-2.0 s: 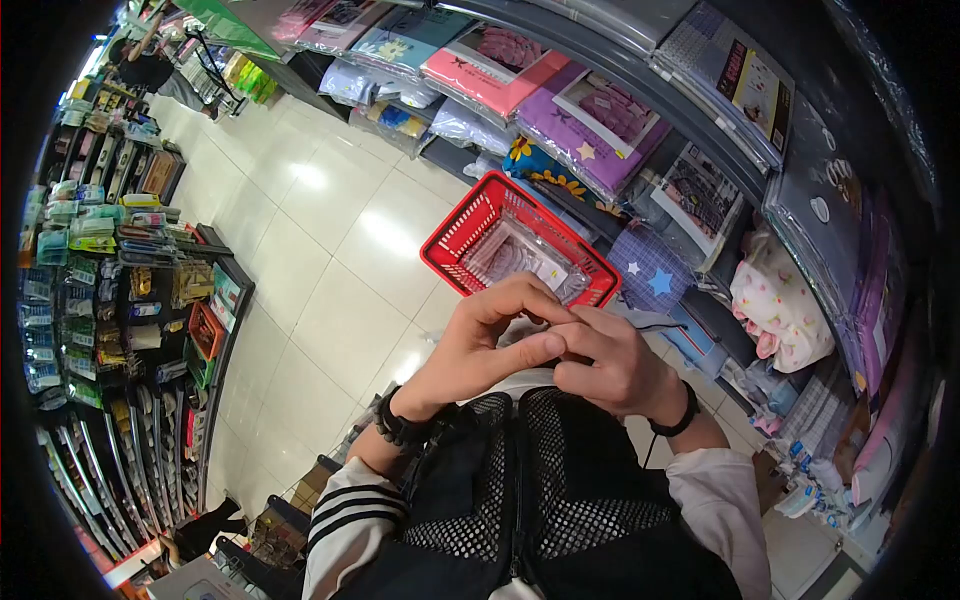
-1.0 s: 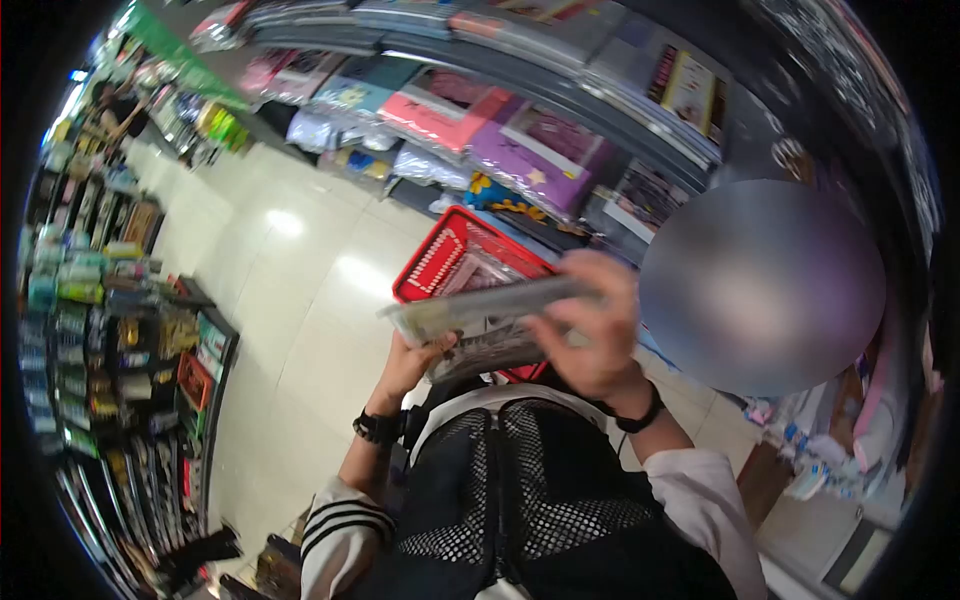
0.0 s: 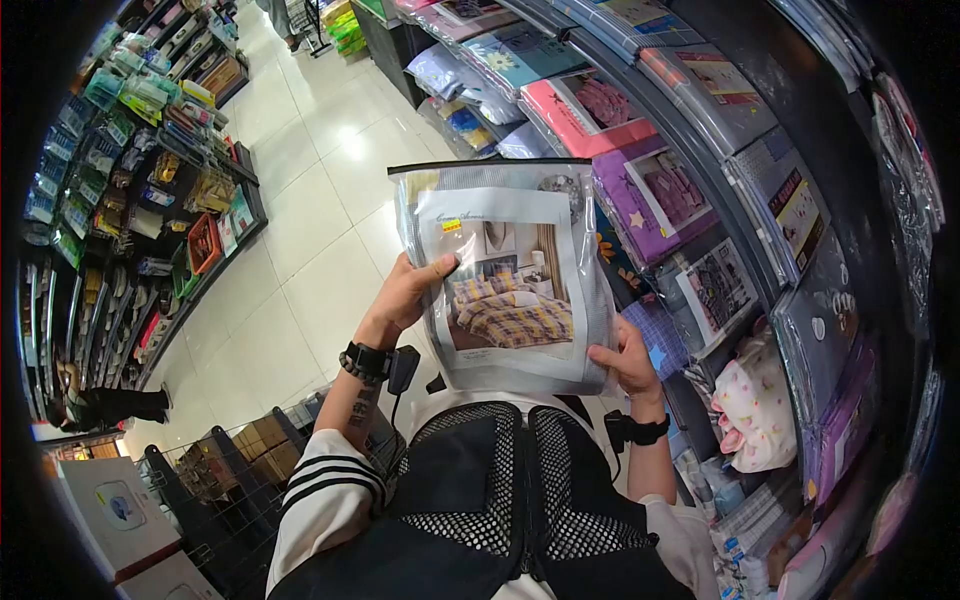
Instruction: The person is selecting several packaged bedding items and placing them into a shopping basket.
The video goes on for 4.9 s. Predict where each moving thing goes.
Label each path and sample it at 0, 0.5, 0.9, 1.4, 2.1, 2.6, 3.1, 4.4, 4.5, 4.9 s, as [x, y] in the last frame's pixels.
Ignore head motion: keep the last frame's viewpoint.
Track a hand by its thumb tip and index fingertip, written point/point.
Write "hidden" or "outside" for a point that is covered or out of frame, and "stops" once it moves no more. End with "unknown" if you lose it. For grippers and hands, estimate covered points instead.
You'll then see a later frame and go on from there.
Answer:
gray bedding package with plaid bed picture: [502, 279] [518, 304] [522, 314] [523, 308] stops
left hand: [453, 258]/[460, 241] [463, 239]/[468, 240] [471, 265]/[475, 254] [474, 262]/[474, 243] [481, 258]/[475, 237] [486, 258]/[479, 237] [488, 261]/[484, 239] [489, 276]/[483, 243] stops
right hand: [591, 353]/[589, 309] [594, 359]/[599, 308] [590, 370]/[598, 321] [594, 368]/[601, 319] [601, 364]/[607, 320] [603, 362]/[608, 322] [602, 365]/[609, 323] [600, 377]/[602, 334] stops

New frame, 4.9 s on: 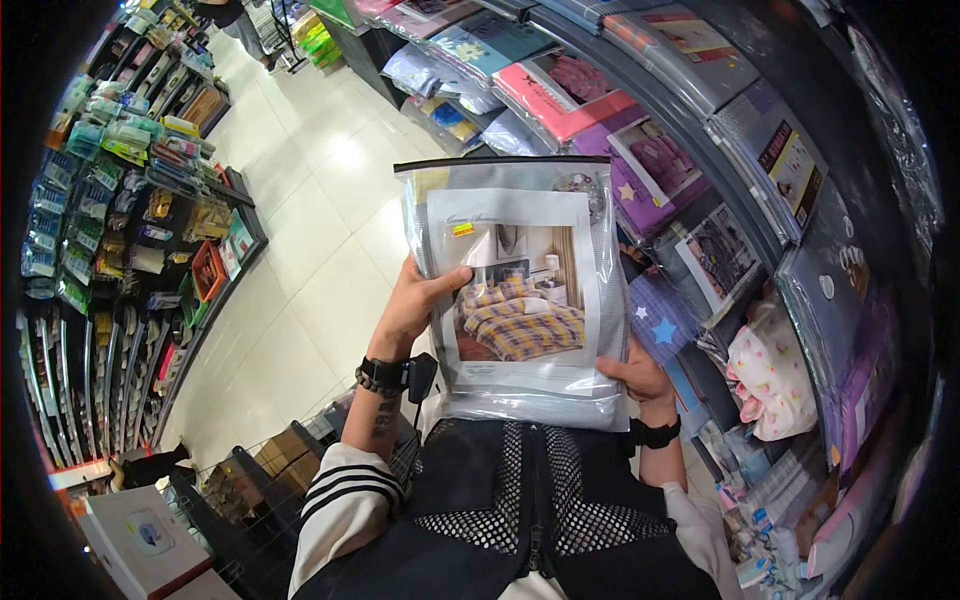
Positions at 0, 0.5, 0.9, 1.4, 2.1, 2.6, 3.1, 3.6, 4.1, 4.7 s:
left hand: [468, 273]/[461, 241] [465, 279]/[456, 244] [466, 284]/[458, 249] [468, 292]/[460, 258] [464, 290]/[463, 268] [462, 289]/[455, 257] [457, 285]/[455, 256] [463, 279]/[456, 252] [448, 255]/[442, 230] [450, 251]/[444, 229]

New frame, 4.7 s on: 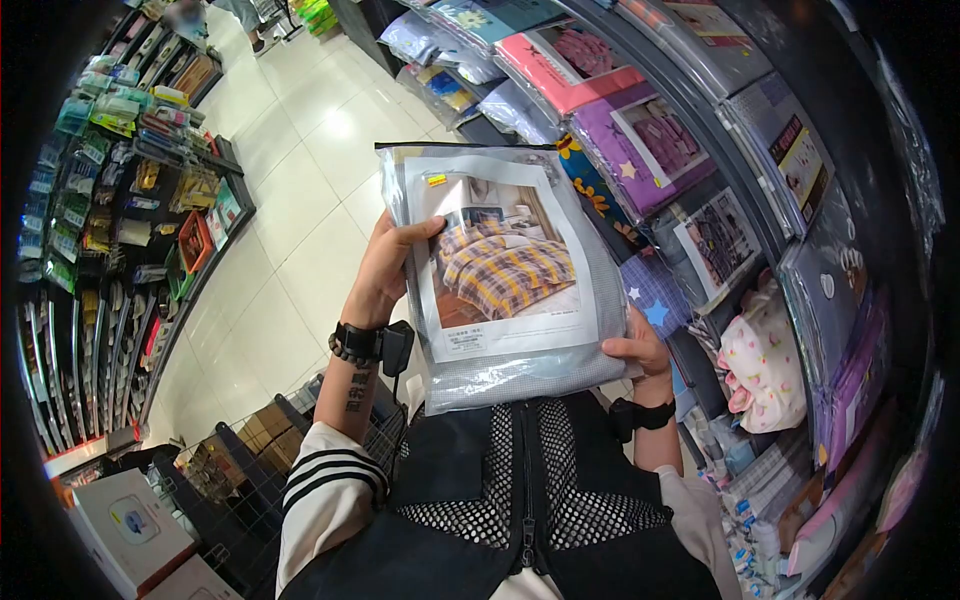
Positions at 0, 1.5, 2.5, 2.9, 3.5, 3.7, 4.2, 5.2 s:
gray bedding package with plaid bed picture: [499, 270] [369, 274] [401, 264] [404, 273] [416, 280] stops
left hand: [441, 221]/[435, 198] [383, 165]/[390, 156] unknown
right hand: [611, 343]/[592, 290] [494, 428]/[440, 405] [566, 306]/[574, 269] [564, 338]/[572, 309] [573, 329]/[564, 314] [574, 325]/[562, 315] [572, 321]/[573, 327] [546, 355]/[556, 300]

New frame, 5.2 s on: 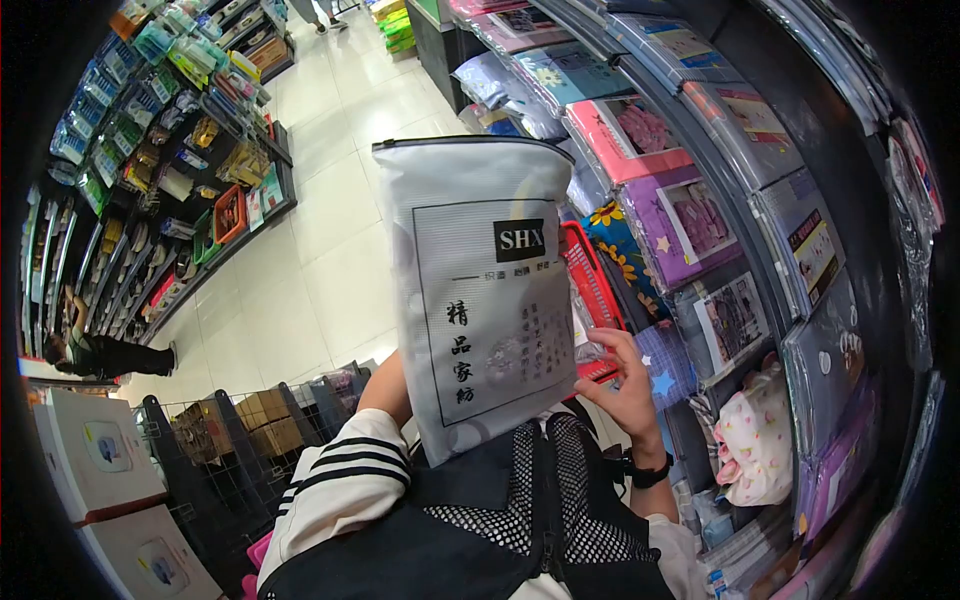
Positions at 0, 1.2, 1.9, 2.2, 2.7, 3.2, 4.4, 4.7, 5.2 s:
gray bedding package with plaid bed picture: [483, 292] [593, 279] [592, 285] [590, 289] [590, 296] stops
left hand: [492, 249]/[492, 256] [535, 188]/[550, 205] [546, 242]/[550, 222] [545, 243]/[550, 226] [550, 249]/[554, 230] [547, 239]/[554, 237] [555, 253]/[559, 242] [552, 252]/[557, 239] [547, 247]/[554, 233]
right hand: [583, 383]/[600, 338] [648, 341]/[648, 308] [659, 338]/[656, 304] [658, 341]/[653, 307] [659, 350]/[654, 318] [657, 358]/[654, 326] [657, 361]/[653, 327] unknown

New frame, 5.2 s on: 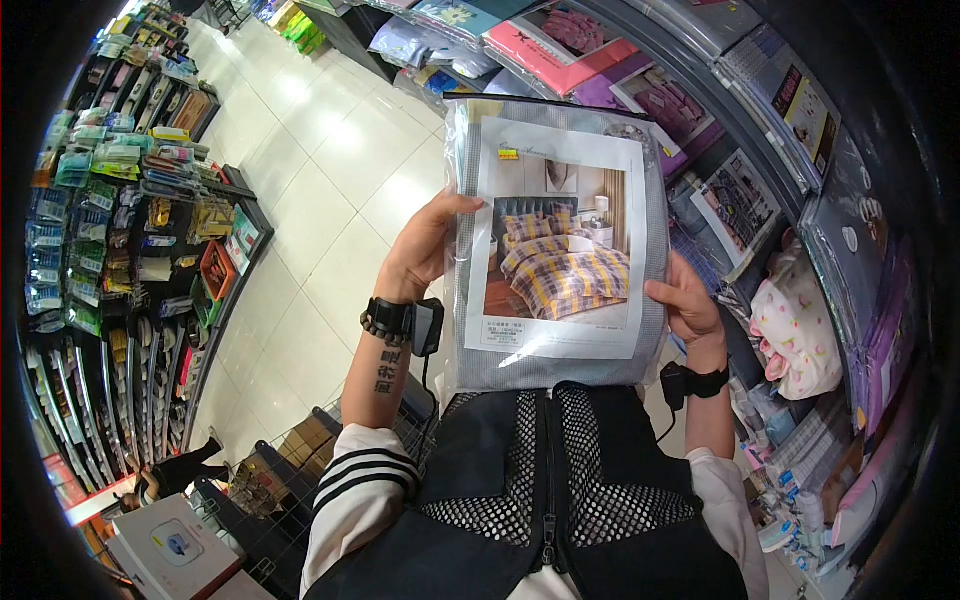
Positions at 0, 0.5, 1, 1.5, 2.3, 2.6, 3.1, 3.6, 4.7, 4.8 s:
gray bedding package with plaid bed picture: [555, 242] [563, 239] [424, 219] [427, 232] [443, 247] [441, 247] [440, 243] [442, 239] [460, 241] [466, 237]
left hand: [479, 201]/[488, 180] [487, 192]/[489, 174] [450, 147]/[478, 143] [461, 137]/[478, 147] [464, 144]/[487, 151] [461, 148]/[488, 149] [463, 147]/[490, 145] [459, 154]/[491, 137] [478, 137]/[495, 150] [485, 149]/[504, 157]
right hand: [652, 284]/[639, 240] [651, 279]/[641, 240] [467, 362]/[422, 294] [445, 378]/[411, 307] [510, 428]/[490, 421] [510, 428]/[497, 422] [504, 426]/[492, 418] [504, 417]/[501, 411] [500, 429]/[488, 424] [500, 423]/[484, 416]

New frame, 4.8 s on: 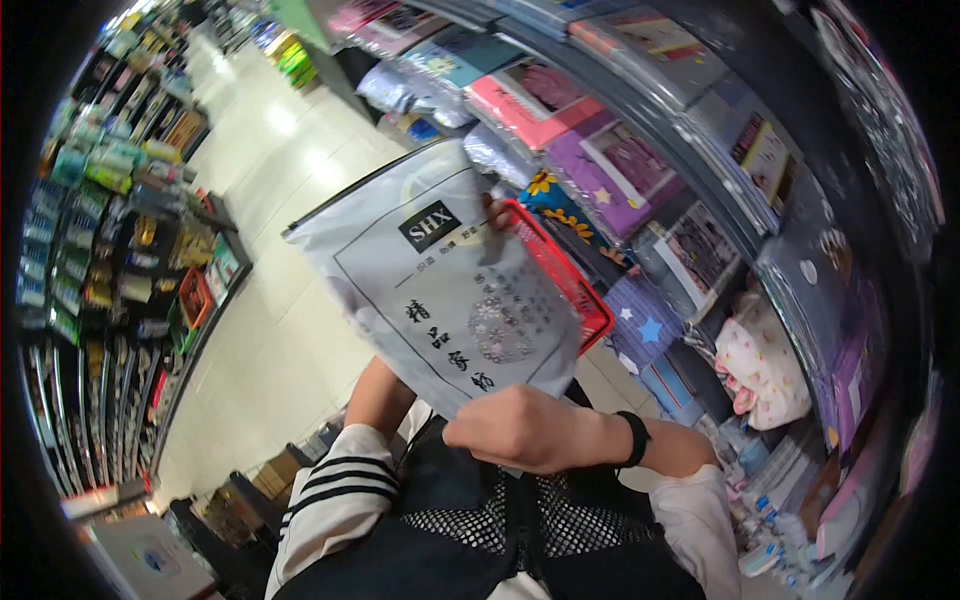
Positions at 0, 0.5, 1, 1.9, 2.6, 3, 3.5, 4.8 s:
gray bedding package with plaid bed picture: [446, 282] [557, 269] [676, 284] [686, 269] [707, 274] stops
left hand: [465, 203]/[481, 210] [509, 249]/[504, 229] [646, 261]/[646, 224] [573, 302]/[570, 305] [455, 338]/[452, 342] [473, 316]/[463, 319] [480, 324]/[474, 311] [487, 335]/[484, 330]
right hand: [476, 445]/[462, 437] [614, 347]/[602, 325] [692, 364]/[691, 340] [703, 309]/[719, 304] [688, 350]/[673, 363] [660, 427]/[646, 436] [796, 451]/[796, 441] [861, 397]/[871, 391]

